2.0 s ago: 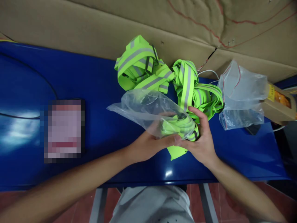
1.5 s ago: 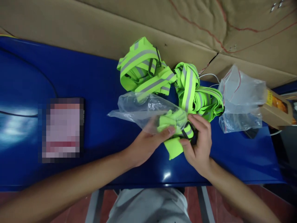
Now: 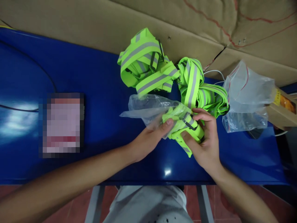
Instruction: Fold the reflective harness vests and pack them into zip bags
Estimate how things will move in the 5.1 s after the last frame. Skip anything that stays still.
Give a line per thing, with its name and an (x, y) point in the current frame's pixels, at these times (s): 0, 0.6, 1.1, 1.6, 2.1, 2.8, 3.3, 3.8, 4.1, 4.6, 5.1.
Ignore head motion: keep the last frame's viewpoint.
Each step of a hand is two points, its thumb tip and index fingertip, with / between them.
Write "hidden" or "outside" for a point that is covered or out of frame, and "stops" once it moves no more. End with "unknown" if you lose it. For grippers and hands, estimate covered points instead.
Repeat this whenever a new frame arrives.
clear plastic zip bag: (155, 112) (158, 118) (158, 119) (159, 118) (159, 116) (156, 114) (147, 111) (153, 122) (162, 117) (166, 120) (165, 120)
neon green reflective harness vest: (183, 127) (186, 128) (186, 129) (188, 128) (186, 126) (180, 130) (177, 130) (182, 130) (180, 129) (175, 132) (166, 122)
left hand: (175, 119)/(181, 116) (171, 122)/(185, 118) (178, 128)/(189, 121) (178, 127)/(188, 120) (184, 137)/(192, 115) (184, 138)/(185, 118) (183, 139)/(182, 115) (183, 148)/(171, 104) (181, 140)/(183, 117) (184, 152)/(188, 124) (180, 138)/(186, 119)
right hand: (183, 132)/(192, 122) (187, 132)/(195, 122) (184, 134)/(195, 121) (185, 131)/(197, 120) (184, 130)/(198, 121) (184, 136)/(190, 125) (182, 144)/(192, 116) unknown

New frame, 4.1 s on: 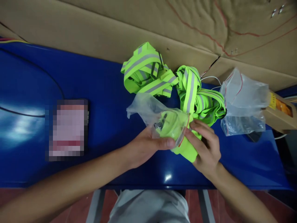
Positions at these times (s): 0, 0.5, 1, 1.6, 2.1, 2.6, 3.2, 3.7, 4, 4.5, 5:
clear plastic zip bag: (161, 121) (165, 124) (165, 124) (173, 124) (173, 135) (171, 144) (172, 150) (172, 140) (169, 145) (166, 150) (166, 146)
neon green reflective harness vest: (179, 132) (174, 135) (166, 126) (178, 125) (174, 135) (169, 144) (168, 153) (167, 145) (165, 149) (162, 157) (162, 152)
left hand: (179, 143)/(182, 121) (182, 154)/(187, 127) (179, 141)/(185, 123) (192, 156)/(191, 139) (178, 148)/(169, 131) (174, 125)/(175, 132) (181, 145)/(185, 130) (181, 143)/(179, 122) (178, 154)/(183, 125) (177, 125)/(184, 124) (174, 116)/(176, 125)
right hand: (183, 143)/(190, 130) (182, 149)/(183, 138) (176, 148)/(174, 143) (191, 132)/(186, 123) (190, 132)/(185, 130) (197, 137)/(185, 127) (187, 144)/(182, 132) (188, 144)/(184, 132) (190, 146)/(190, 139) (191, 139)/(198, 139) (190, 138)/(195, 141)

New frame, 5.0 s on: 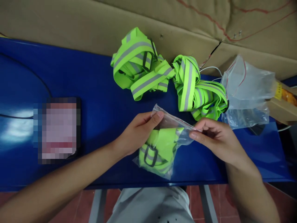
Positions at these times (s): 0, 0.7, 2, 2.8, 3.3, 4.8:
clear plastic zip bag: (162, 144) (164, 140) (164, 158) (162, 161) (162, 163) (180, 138)
neon green reflective harness vest: (158, 151) (160, 149) (161, 163) (159, 167) (159, 167) (175, 139)
left hand: (170, 112)/(173, 121) (163, 109)/(170, 116) (174, 127)/(183, 124) (174, 129)/(173, 131) (173, 129)/(175, 134) (179, 160)/(179, 115)
right hand: (189, 134)/(194, 137) (193, 129)/(198, 132) (186, 141)/(189, 142) (184, 142)/(187, 144) (181, 139)/(184, 142) (200, 125)/(198, 130)

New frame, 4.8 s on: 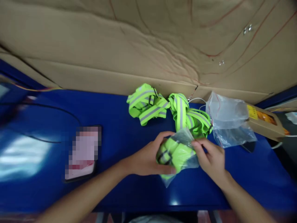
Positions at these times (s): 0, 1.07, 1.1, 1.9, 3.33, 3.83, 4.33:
clear plastic zip bag: (178, 155) (107, 106) stops
neon green reflective harness vest: (174, 156) (105, 106) stops
neon green reflective harness vest: (142, 99) (145, 97) (146, 97) (168, 144) (196, 143) (186, 151) (193, 141)
left hand: (177, 172)/(176, 135) (144, 92)/(138, 83) (146, 91)/(140, 83) (171, 137)/(164, 122) (159, 129)/(175, 159) (180, 162)/(174, 135) (164, 151)/(160, 133)
right hand: (192, 143)/(192, 147) (169, 166)/(171, 170) (168, 165)/(171, 169) (177, 152)/(185, 130) (202, 149)/(204, 140) (196, 154)/(194, 146) (208, 142)/(203, 132)

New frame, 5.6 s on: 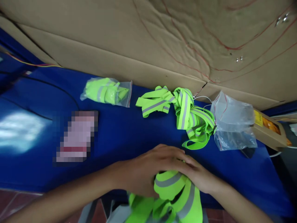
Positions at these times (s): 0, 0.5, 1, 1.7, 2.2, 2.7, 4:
neon green reflective harness vest: (172, 193) (162, 166) (169, 175) (176, 175) (172, 163) (173, 170) (170, 178)
left hand: (175, 196)/(198, 177) (171, 140)/(158, 140) (174, 144)/(174, 139) (162, 159)/(185, 144) (173, 145)/(170, 145) (178, 158)/(171, 128) (173, 169)/(177, 158)
right hand: (172, 167)/(162, 164) (193, 145)/(176, 141) (181, 160)/(170, 152) (188, 149)/(183, 139) (179, 158)/(199, 131) (185, 154)/(181, 148) (181, 157)/(174, 139)

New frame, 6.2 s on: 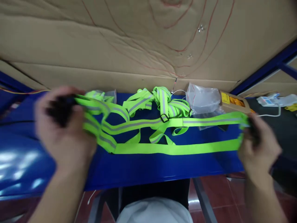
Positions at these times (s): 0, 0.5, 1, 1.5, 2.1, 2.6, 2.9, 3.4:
neon green reflective harness vest: (155, 131) (161, 135) (159, 133) (159, 133) (159, 134) (160, 132) (158, 134) (156, 135)
left hand: (101, 111)/(97, 92) (142, 133)/(160, 113) (144, 131)/(160, 114) (144, 132)/(159, 114) (148, 135)/(163, 117) (158, 147)/(159, 105) (154, 154)/(161, 120) (147, 158)/(154, 126)
right hand: (230, 132)/(230, 115) (178, 132)/(163, 118) (176, 135)/(161, 121) (178, 134)/(164, 119) (172, 135)/(161, 119) (174, 130)/(165, 109) (170, 131)/(161, 107) (167, 136)/(160, 109)

